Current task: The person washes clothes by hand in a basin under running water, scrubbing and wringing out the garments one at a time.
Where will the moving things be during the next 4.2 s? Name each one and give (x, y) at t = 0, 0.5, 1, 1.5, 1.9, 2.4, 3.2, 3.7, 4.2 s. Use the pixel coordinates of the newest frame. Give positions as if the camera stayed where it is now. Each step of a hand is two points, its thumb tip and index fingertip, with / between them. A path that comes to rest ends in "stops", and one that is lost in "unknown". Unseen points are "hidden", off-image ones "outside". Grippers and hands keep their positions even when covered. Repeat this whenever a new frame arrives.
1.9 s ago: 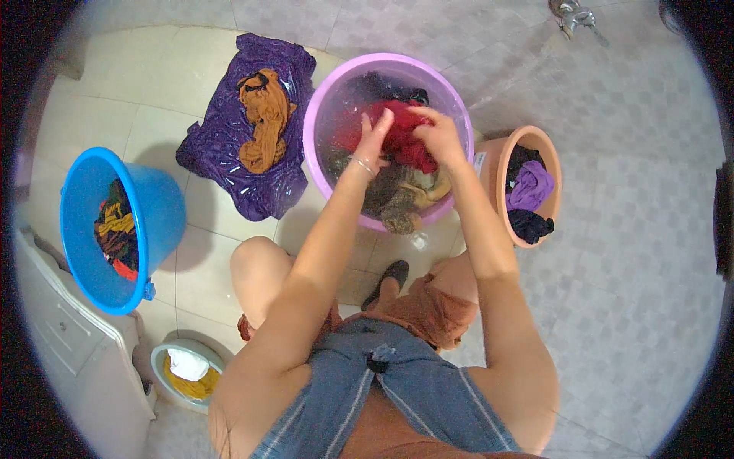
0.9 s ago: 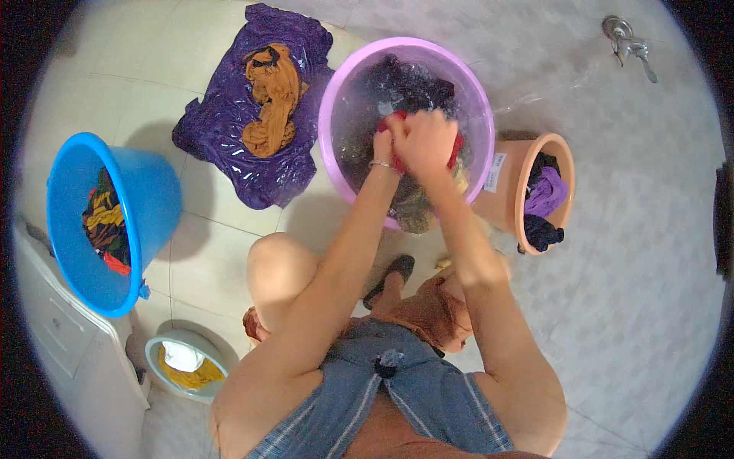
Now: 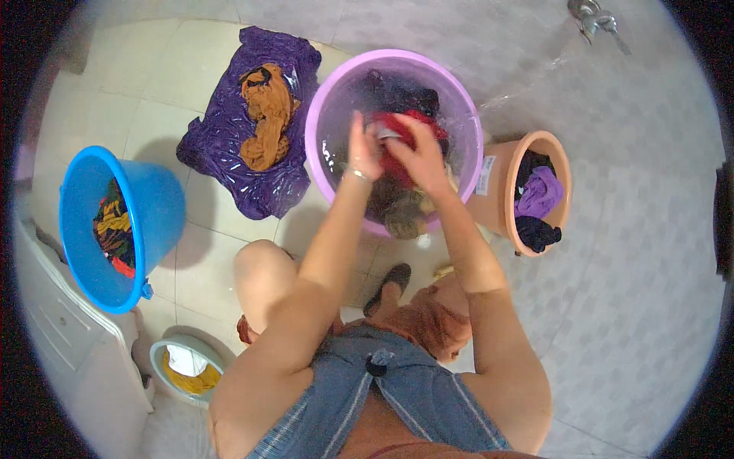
red garment: (404, 143) (389, 156) (454, 132) (424, 128) (396, 136) (407, 128) (410, 126) (461, 113) (470, 110)
left hand: (359, 111)/(386, 117) (371, 156)/(367, 128) (409, 78)/(408, 72) (436, 72)/(436, 66) (376, 127)/(391, 113) (367, 109)/(366, 104) (389, 101)/(374, 94) outside (481, 23)/outside
right hand: (402, 140)/(399, 123) (425, 159)/(431, 140) (522, 142)/(527, 138) (483, 135)/(485, 127) (415, 149)/(414, 127) (439, 141)/(439, 138) (434, 131)/(434, 128) (598, 76)/(585, 60) (612, 77)/(601, 69)

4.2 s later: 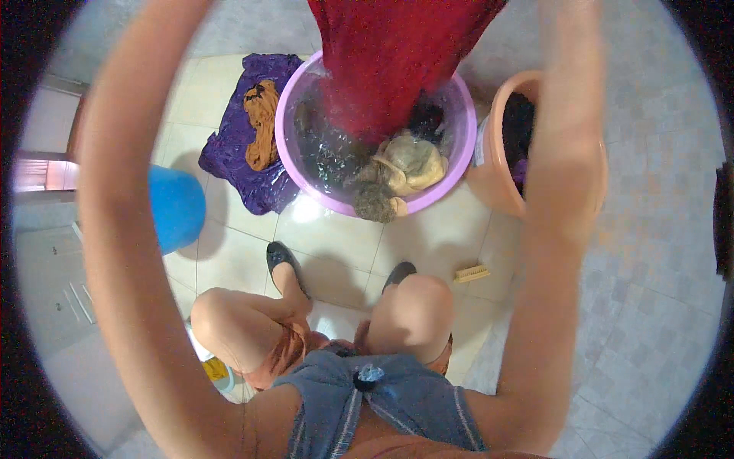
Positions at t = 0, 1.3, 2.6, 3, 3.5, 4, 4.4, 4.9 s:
red garment: (396, 57) (395, 62) (399, 5) (395, 33) (404, 36) (404, 37) (409, 45) (419, 36)
left hand: outside (396, 9)/(378, 17) unknown
right hand: outside (451, 15)/(450, 20) (439, 31)/(452, 26) outside outside (442, 39)/(418, 31) (472, 19)/(440, 4) (429, 9)/(440, 3)

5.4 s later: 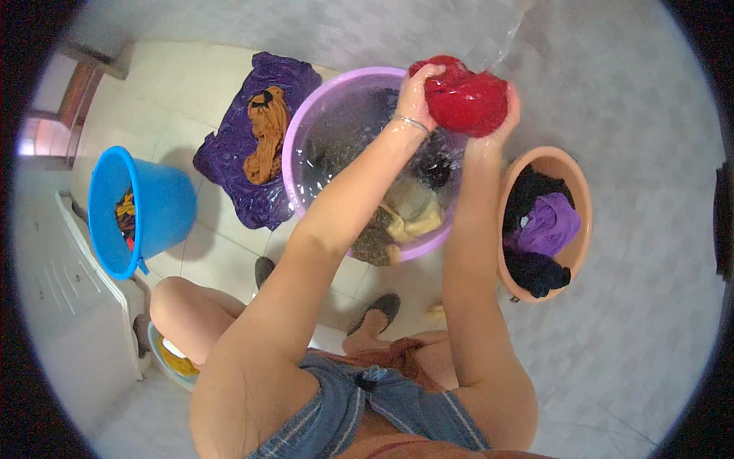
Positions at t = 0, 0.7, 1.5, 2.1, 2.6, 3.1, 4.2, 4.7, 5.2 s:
red garment: (463, 98) (419, 198) (288, 163) (122, 238) stops
black garment: (431, 166) (431, 166) (406, 124) (425, 141) (492, 71) (465, 70) hidden (407, 74) (425, 72)
left hand: (442, 68)/(450, 65) (424, 270)/(427, 258) (278, 185)/(294, 159) (141, 170)/(133, 149) (402, 144)/(397, 97) (357, 33)/(365, 36) unknown
right hand: (511, 88)/(496, 78) (386, 169)/(403, 180) (395, 111)/(402, 105) (438, 112)/(448, 111) unknown

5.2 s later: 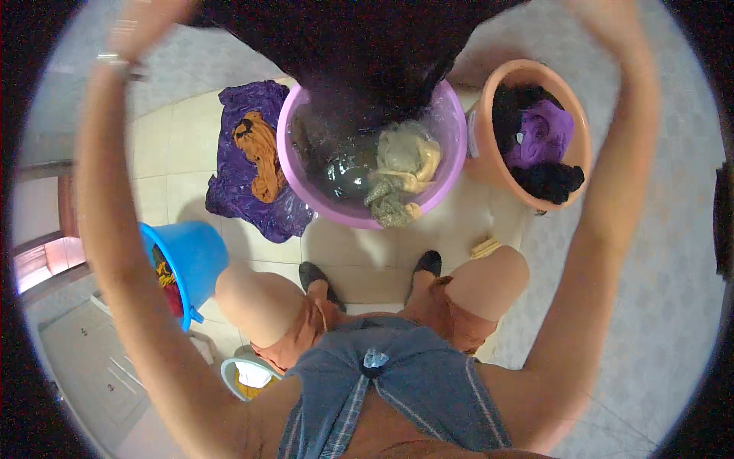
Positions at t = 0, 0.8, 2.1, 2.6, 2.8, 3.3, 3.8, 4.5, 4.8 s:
black garment: (361, 48) (394, 96) (413, 48) (382, 60) (396, 75) (409, 64) (398, 55) (393, 77) (402, 67)
left hand: outside (372, 133)/(374, 129) outside (300, 1)/(300, 4) (322, 54)/(331, 63) (395, 68)/(408, 57) (363, 43)/(386, 32) (357, 50)/(384, 48) (383, 51)/(386, 41)

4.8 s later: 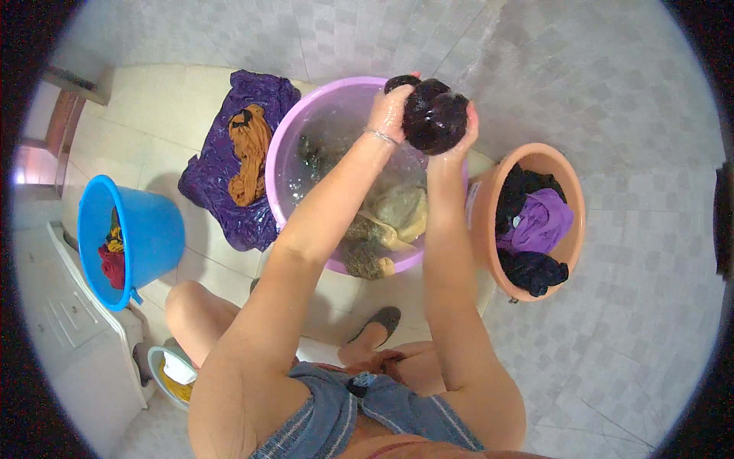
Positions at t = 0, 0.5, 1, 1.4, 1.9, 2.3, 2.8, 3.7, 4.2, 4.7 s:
black garment: (431, 115) (434, 187) (402, 235) (360, 212) (86, 242) (111, 229) stops
dark olive-brown garment: (325, 153) (325, 153) (325, 153) (325, 153) (316, 170) (302, 116) (327, 1) (337, 125) (320, 83) (332, 54)
left hand: (417, 90)/(422, 80) (434, 209)/(448, 184) (415, 299)/(418, 291) (353, 220)/(363, 212) (88, 237)/(75, 216) (256, 154)/(260, 126) (385, 168)/(379, 130) outside unknown
right hand: (472, 107)/(450, 95) (426, 148)/(417, 149) (364, 225)/(381, 222) (336, 138)/(342, 142) (358, 154)/(362, 146) (469, 30)/(472, 16) unknown

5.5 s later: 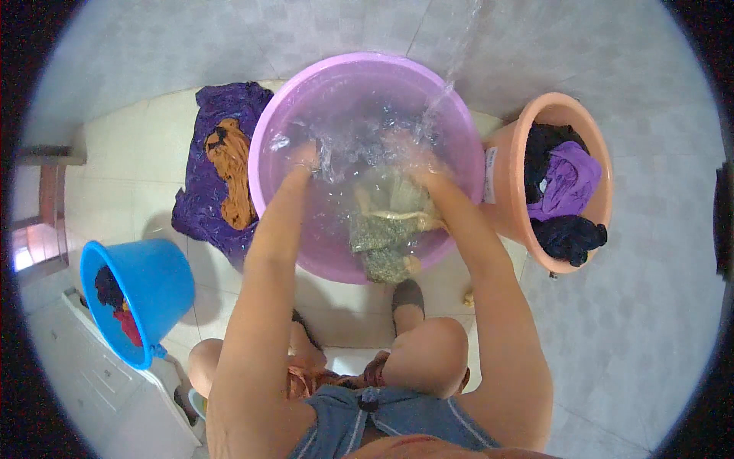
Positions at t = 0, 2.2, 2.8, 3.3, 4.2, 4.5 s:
dark olive-brown garment: (361, 143) hidden (373, 115) (400, 111) (426, 58) (374, 64)

